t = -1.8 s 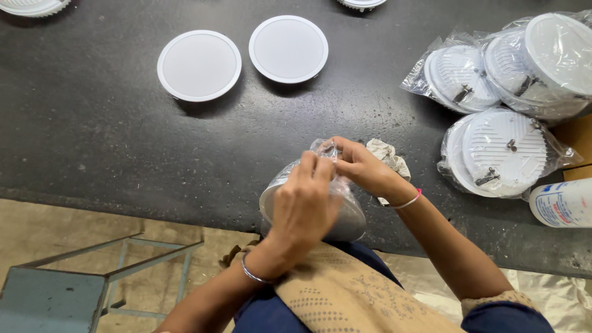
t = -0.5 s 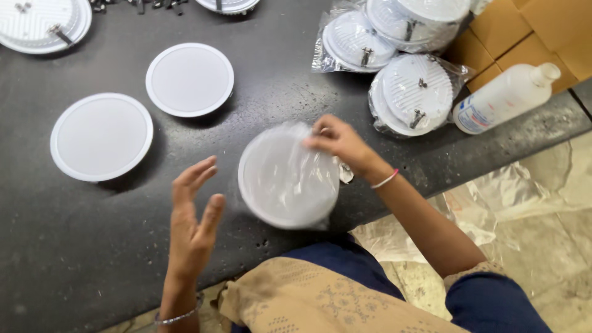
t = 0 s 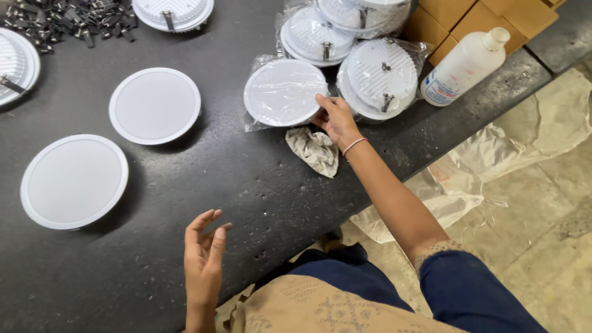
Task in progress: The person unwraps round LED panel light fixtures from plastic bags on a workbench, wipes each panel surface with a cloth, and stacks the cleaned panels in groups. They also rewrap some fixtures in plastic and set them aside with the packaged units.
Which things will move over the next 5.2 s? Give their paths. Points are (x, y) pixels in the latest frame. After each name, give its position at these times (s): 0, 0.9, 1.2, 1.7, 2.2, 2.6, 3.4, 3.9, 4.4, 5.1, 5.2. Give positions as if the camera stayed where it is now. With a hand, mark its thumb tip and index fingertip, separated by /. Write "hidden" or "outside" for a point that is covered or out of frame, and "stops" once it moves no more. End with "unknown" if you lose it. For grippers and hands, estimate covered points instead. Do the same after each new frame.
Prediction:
round LED panel in plastic bag: (285, 93) outside hidden hidden hidden hidden outside stops
clear plastic bag: hidden hidden hidden hidden hidden hidden (411, 138) (229, 166) (219, 168) (274, 186) (276, 193)
left hand: (220, 231)/(213, 213) (310, 232)/(295, 219) (340, 217)/(328, 205) (377, 210)/(367, 202) (372, 220)/(364, 209) (392, 211)/(385, 199) (371, 128)/(361, 124) (200, 204)/(199, 195) (254, 206)/(227, 174) (234, 229)/(219, 227) (214, 225)/(211, 225)
right hand: (318, 94)/(321, 99) (397, 10)/outside (466, 182)/(450, 183) (444, 171)/(443, 173) (417, 199)/(422, 203) (441, 176)/(441, 176) (432, 86)/(428, 76) (249, 117)/(239, 100) (257, 175)/(240, 155) (243, 193)/(220, 162) (248, 202)/(218, 172)

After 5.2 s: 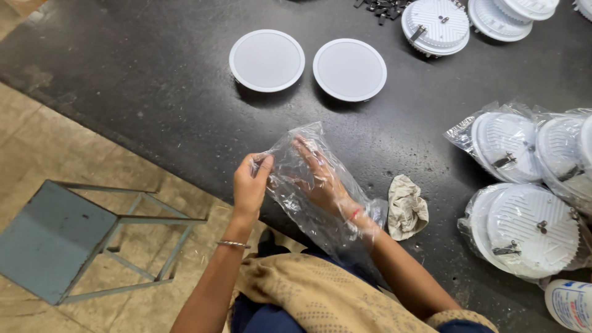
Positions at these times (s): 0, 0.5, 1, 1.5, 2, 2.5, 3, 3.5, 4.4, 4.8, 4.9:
round white LED panel: (350, 69) (350, 69) (350, 69) (349, 54) (384, 201) (362, 195) (333, 178) (314, 169) (314, 207) (320, 208) (314, 206)
clear plastic bag: (319, 190) (284, 160) (279, 174) (278, 164) (273, 156) (291, 156) (328, 176) (314, 177) (322, 200) stops
left hand: (267, 158)/(265, 157) (227, 153)/(220, 151) (285, 153)/(272, 124) (300, 146)/(284, 114) (332, 165)/(333, 144) (356, 192)/(363, 168) (379, 244)/(393, 203) (309, 186)/(331, 176) (321, 172)/(318, 164) (336, 167)/(329, 151) (345, 182)/(331, 161)
right hand: (298, 172)/(307, 134) (303, 198)/(330, 147) (358, 164)/(359, 154) (375, 74)/(367, 60) (440, 194)/(430, 192) (405, 210)/(395, 206) (376, 198)/(370, 194) (351, 194)/(348, 185) (332, 190)/(331, 177) (336, 182)/(332, 183) (336, 187)/(334, 187)

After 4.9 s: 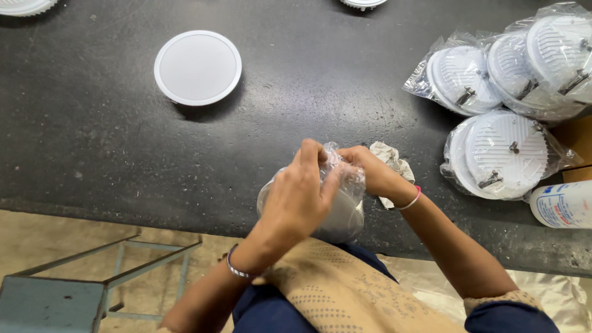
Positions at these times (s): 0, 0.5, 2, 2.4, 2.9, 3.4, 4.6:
round white LED panel: (314, 203) (318, 207) (381, 102) (399, 111) stops
clear plastic bag: (324, 192) (322, 199) (377, 98) (395, 110) stops
left hand: (340, 173)/(319, 156) (327, 173)/(316, 158) (243, 166)/(247, 151) (287, 194)/(291, 182) (375, 263)/(378, 256) (362, 278)/(365, 270) (415, 205)/(415, 194)
right hand: (328, 176)/(325, 176) (330, 164)/(329, 178) (408, 128)/(404, 126) (456, 211)/(455, 202) (438, 303)/(434, 302) (418, 317)/(427, 319) (503, 266)/(508, 249)

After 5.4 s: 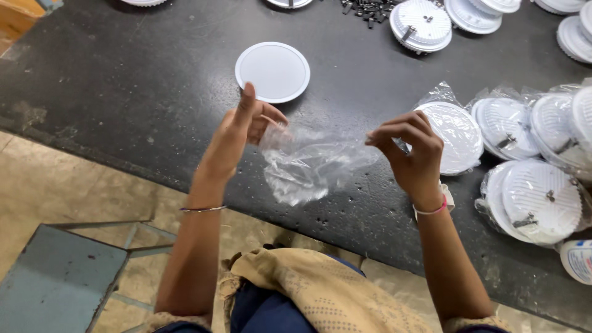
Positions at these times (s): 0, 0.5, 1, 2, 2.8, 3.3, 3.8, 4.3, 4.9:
round white LED panel: (273, 72) (273, 72) (273, 72) (273, 72) (276, 67) (366, 98) (369, 190) (337, 175) (294, 147)
clear plastic bag: (313, 165) (311, 157) (360, 151) (285, 165) (263, 156) (255, 153) (289, 149) stops
left hand: (269, 105)/(287, 121) (288, 154)/(284, 143) (399, 203)/(397, 195) (225, 168)/(223, 166) (336, 202)/(307, 153) (313, 176)/(304, 150) (347, 172)/(338, 150) (351, 178)/(345, 158) (351, 197)/(341, 161)
right hand: (367, 140)/(370, 136) (346, 154)/(344, 150) (337, 171)/(333, 144) (328, 201)/(339, 144) (313, 75)/(298, 61) (400, 78)/(396, 82) (397, 179)/(386, 180) (369, 190)/(361, 176) (335, 161)/(329, 154)

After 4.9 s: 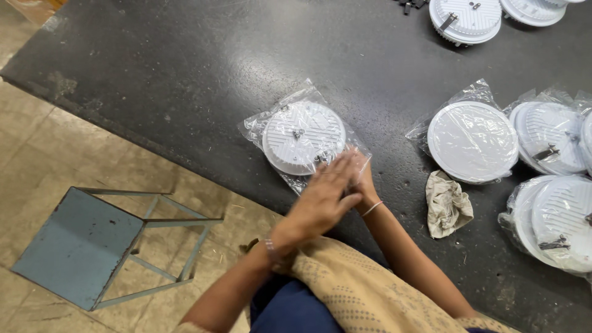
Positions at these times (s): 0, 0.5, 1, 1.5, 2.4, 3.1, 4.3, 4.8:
round white LED panel: (303, 138) (304, 133) (326, 186) (327, 191) (326, 190) (326, 190) (461, 135) (463, 136)
clear plastic bag: (302, 138) (307, 142) (347, 178) (342, 187) (338, 190) (333, 190) (459, 128) (457, 132)
left hand: (355, 196)/(349, 157) (304, 157)/(320, 136) (331, 167)/(336, 160) (338, 153)/(340, 141) (359, 175)/(349, 165) (326, 162)/(342, 167) (278, 142)/(276, 110) (240, 173)/(226, 153)
right hand: (347, 156)/(342, 147) (350, 159)/(345, 153) (368, 167)/(356, 159) (353, 170)/(348, 165) (357, 164)/(351, 168) (353, 162)/(348, 166) (433, 169)/(439, 160) (473, 35)/(490, 41)

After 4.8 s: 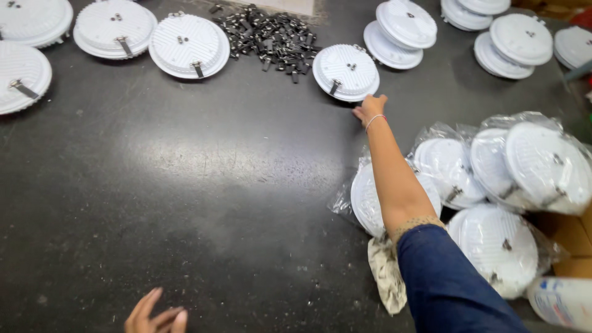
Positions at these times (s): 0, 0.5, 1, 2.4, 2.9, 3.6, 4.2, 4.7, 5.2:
round white LED panel: (346, 73) (327, 101) (227, 261) (291, 240) stops
round white LED panel: (18, 77) (18, 77) (18, 77) (196, 257) (189, 260) stops
crumpled off-white cloth: (387, 275) (387, 275) (387, 275) (373, 272) outside outside outside outside outside
white plastic bottle: (562, 301) (562, 301) (562, 301) (562, 301) (562, 301) (562, 301) (578, 309) outside outside
left hand: (177, 305)/(153, 288) (198, 302)/(183, 283) (186, 268)/(188, 251) (133, 289)/(134, 270) outside/(273, 309) outside outside/(357, 329) outside outside
right hand: (367, 89)/(382, 89) (351, 115)/(347, 109) (285, 240)/(279, 230) (363, 282)/(368, 270) outside outside outside outside outside

